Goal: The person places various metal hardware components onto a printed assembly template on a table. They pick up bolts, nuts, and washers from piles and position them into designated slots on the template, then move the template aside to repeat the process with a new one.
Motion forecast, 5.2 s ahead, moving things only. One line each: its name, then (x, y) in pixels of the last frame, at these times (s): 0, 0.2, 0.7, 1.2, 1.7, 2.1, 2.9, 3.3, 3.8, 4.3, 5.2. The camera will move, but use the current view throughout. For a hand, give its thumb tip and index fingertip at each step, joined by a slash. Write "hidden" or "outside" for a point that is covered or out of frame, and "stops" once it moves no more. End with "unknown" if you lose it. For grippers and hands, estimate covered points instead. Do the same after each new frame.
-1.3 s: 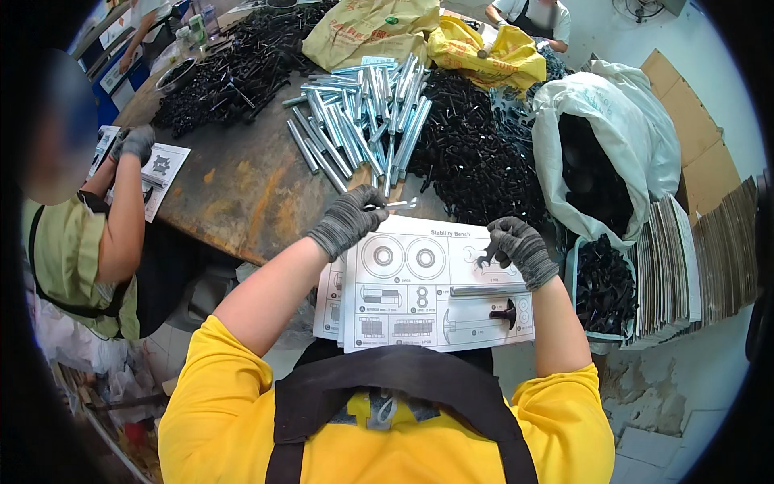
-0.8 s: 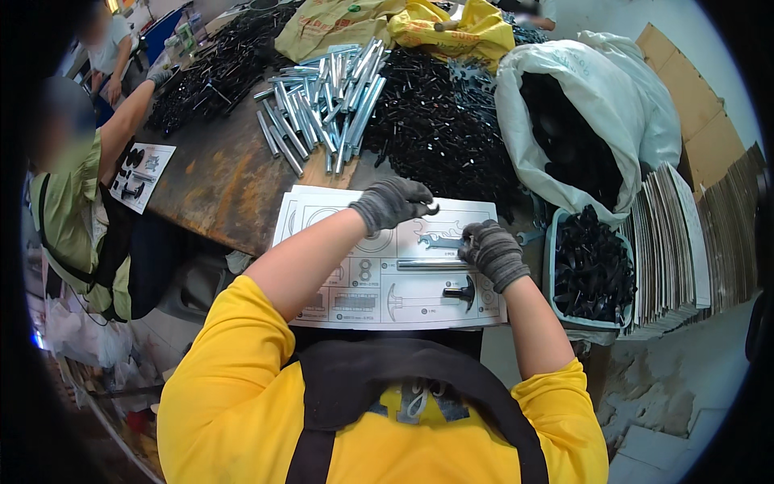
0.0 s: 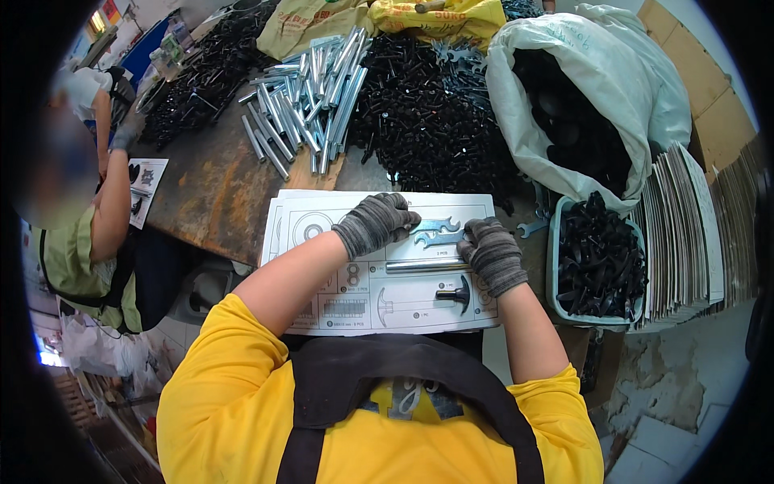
round black plastic disc: hidden hidden hidden hidden (362, 201) (313, 234) stops
round black plastic disc: hidden hidden hidden hidden (378, 189) (353, 218) (359, 231) stops
black bolt: hidden hidden hidden hidden hidden hidden hidden hidden hidden (326, 103) (294, 271)
left hand: (404, 230)/(416, 217) (406, 230)/(412, 217) (406, 231)/(410, 220) (405, 233)/(410, 222) (365, 168)/(375, 176) (302, 232)/(313, 215) (322, 214)/(315, 187) (361, 118)/(363, 106) (378, 94)/(383, 93) (316, 81)/(324, 83) (286, 277)/(286, 268)
right hand: (463, 243)/(472, 227) (463, 244)/(470, 228) (561, 134)/(569, 124) (564, 132)/(564, 119) (395, 220)/(390, 207) (357, 249)/(345, 240) (388, 195)/(386, 174) (400, 93)/(401, 82) (421, 90)/(409, 82) (419, 86)/(422, 80) (351, 289)/(356, 278)

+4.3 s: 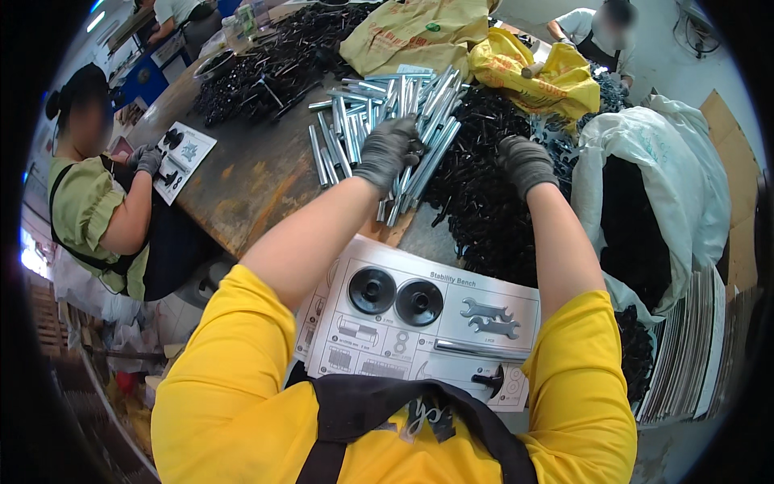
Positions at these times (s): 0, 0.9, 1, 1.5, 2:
black bolt: (414, 152) (335, 317) (338, 318) (348, 316) (358, 313)
left hand: (410, 125)/(416, 128) (326, 321)/(326, 311) (326, 324)/(322, 316) (337, 326)/(331, 320) (339, 320)/(343, 309)
right hand: (504, 157)/(507, 150) (392, 352)/(398, 341) (396, 361)/(397, 342) (383, 343)/(391, 337) (388, 353)/(392, 338)

